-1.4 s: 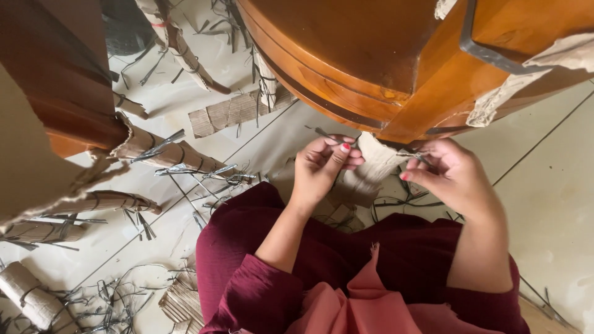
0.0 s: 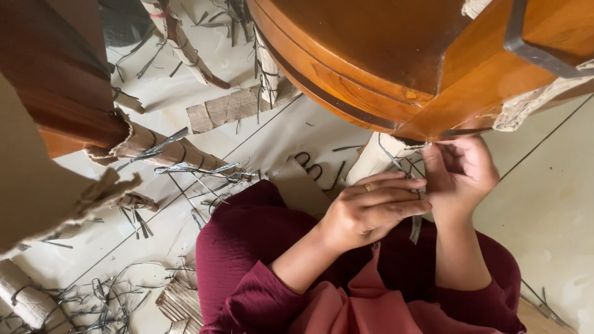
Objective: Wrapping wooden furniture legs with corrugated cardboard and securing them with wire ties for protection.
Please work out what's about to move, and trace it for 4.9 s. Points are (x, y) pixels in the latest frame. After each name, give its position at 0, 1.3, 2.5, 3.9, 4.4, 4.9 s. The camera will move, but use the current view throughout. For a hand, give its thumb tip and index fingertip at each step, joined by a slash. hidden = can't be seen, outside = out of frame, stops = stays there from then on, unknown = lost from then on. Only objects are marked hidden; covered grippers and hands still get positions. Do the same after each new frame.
grey plastic tie strip: (407, 173) (410, 174) (424, 158) (415, 159) (421, 156) (416, 154)
left hand: (413, 214)/(425, 208) (431, 223)/(451, 221) (413, 170)/(421, 149) (400, 171)/(414, 177) (393, 170)/(412, 168) (400, 170)/(411, 164)
right hand: (429, 144)/(440, 143) (399, 153)/(424, 146) (407, 180)/(449, 166) (415, 171)/(422, 149) (428, 159)/(430, 156) (444, 149)/(439, 140)

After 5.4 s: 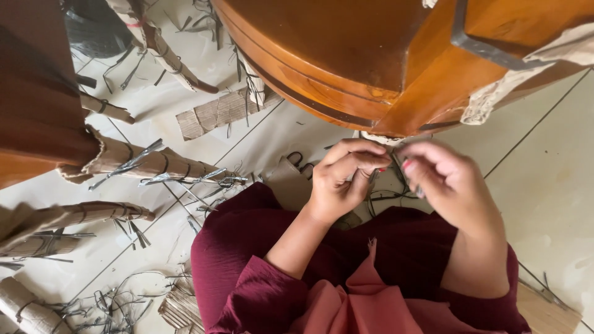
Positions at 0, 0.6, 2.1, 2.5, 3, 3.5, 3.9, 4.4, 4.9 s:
grey plastic tie strip: (394, 156) (370, 156) (400, 154) (400, 159) (394, 159) (398, 148) (396, 150) (395, 153) (389, 151)
left hand: (378, 160)/(385, 162) (346, 168)/(354, 155) (384, 150)/(397, 154) (383, 162)/(390, 151) (386, 167)/(386, 161) (390, 159)/(385, 144) (385, 151)/(382, 148) (389, 162)/(374, 173) (389, 164)/(362, 185)
right hand: (406, 170)/(399, 155) (395, 182)/(397, 181) (399, 149)/(410, 161) (391, 193)/(408, 186) (396, 163)/(402, 165) (413, 142)/(401, 151) (400, 147)/(402, 151) (402, 153)/(405, 154) (396, 147)/(391, 154)

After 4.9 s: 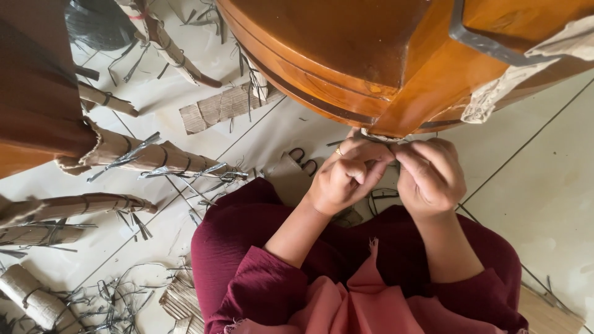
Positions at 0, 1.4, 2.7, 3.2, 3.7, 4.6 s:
grey plastic tie strip: hidden hidden (416, 136) (393, 135) (385, 152) (370, 166)
left hand: (390, 157)/(363, 178) (367, 157)/(360, 159) (344, 204)/(347, 188) (334, 155)/(336, 119) (333, 157)/(333, 155) (362, 169)/(374, 171)
right hand: (397, 141)/(392, 148) (416, 140)/(415, 143) (415, 144)/(418, 145) (401, 138)/(403, 130) (395, 148)/(396, 146) (373, 172)/(370, 167)

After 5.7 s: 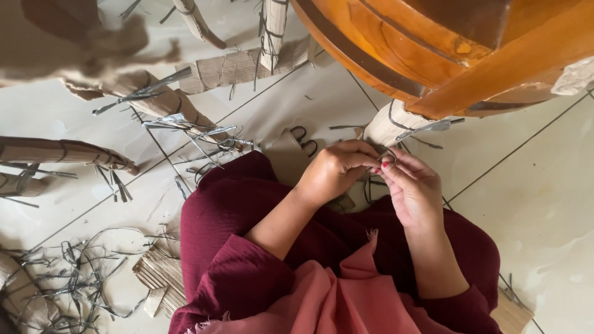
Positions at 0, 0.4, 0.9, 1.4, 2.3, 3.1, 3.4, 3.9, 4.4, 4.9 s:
grey plastic tie strip: (382, 160) (383, 157) (378, 156) (399, 146) (403, 156) (392, 155) (394, 154) (391, 154) (384, 153) (387, 149)
left hand: (374, 163)/(378, 167) (367, 153)/(371, 163) (374, 173)/(367, 155) (387, 157)/(392, 158) (400, 163)/(405, 159) (394, 165)/(409, 144) (382, 155)/(392, 152) (387, 151)/(383, 148) (384, 160)/(361, 140) (369, 154)/(338, 140)
right hand: (387, 165)/(392, 152) (406, 150)/(403, 156) (413, 135)/(411, 130) (421, 135)/(418, 139) (409, 155)/(409, 158) (403, 154)/(396, 159) (401, 154)/(397, 158) (396, 163)/(394, 160) (392, 163)/(393, 158) (412, 144)/(418, 144)

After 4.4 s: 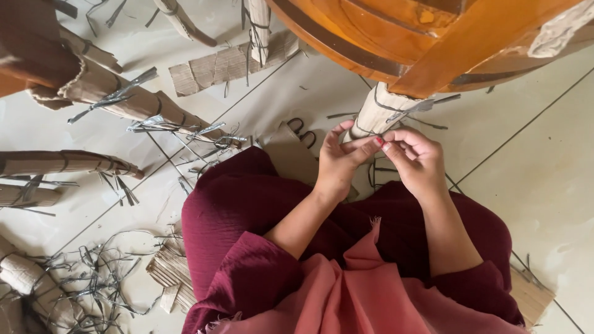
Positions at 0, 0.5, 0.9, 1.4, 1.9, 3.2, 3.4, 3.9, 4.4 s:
grey plastic tie strip: hidden hidden hidden (385, 160) (420, 120) (366, 162) (366, 163) (371, 171) (366, 155)
left hand: (375, 141)/(352, 125) (359, 137)/(328, 126) (344, 207)/(350, 200) (359, 234)/(355, 221) (351, 208)/(345, 207) (359, 163)/(357, 161) (360, 151)/(371, 154) (363, 163)/(372, 154) (367, 156)/(370, 143)
right hand: (385, 144)/(385, 139) (403, 122)/(408, 121) (435, 152)/(435, 141) (393, 159)/(386, 151) (429, 123)/(428, 121) (378, 166)/(377, 167) (374, 175)/(364, 173) (413, 218)/(405, 220) (370, 153)/(372, 154)

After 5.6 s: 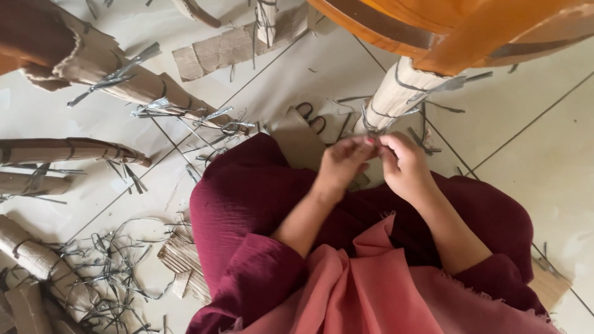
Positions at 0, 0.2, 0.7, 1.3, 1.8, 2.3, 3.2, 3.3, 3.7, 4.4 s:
grey plastic tie strip: (375, 137) (370, 147) (373, 139) (392, 127) (392, 143) (395, 145) (395, 131) (396, 132) (389, 142) (390, 139)
left hand: (369, 141)/(369, 140) (362, 142)/(366, 146) (343, 134)/(351, 140) (383, 132)/(382, 129) (383, 137)/(380, 132) (389, 143)/(394, 149) (389, 136)/(384, 132) (386, 136)/(381, 131) (388, 134)/(382, 129) (383, 139)/(380, 133)
right hand: (378, 145)/(375, 143) (374, 151)/(373, 143) (404, 114)/(404, 109) (407, 127)/(406, 126) (405, 151)/(403, 147) (410, 122)/(408, 121) (417, 137)/(411, 133) (418, 139)/(412, 135) (389, 159)/(386, 154) (396, 144)/(396, 138)

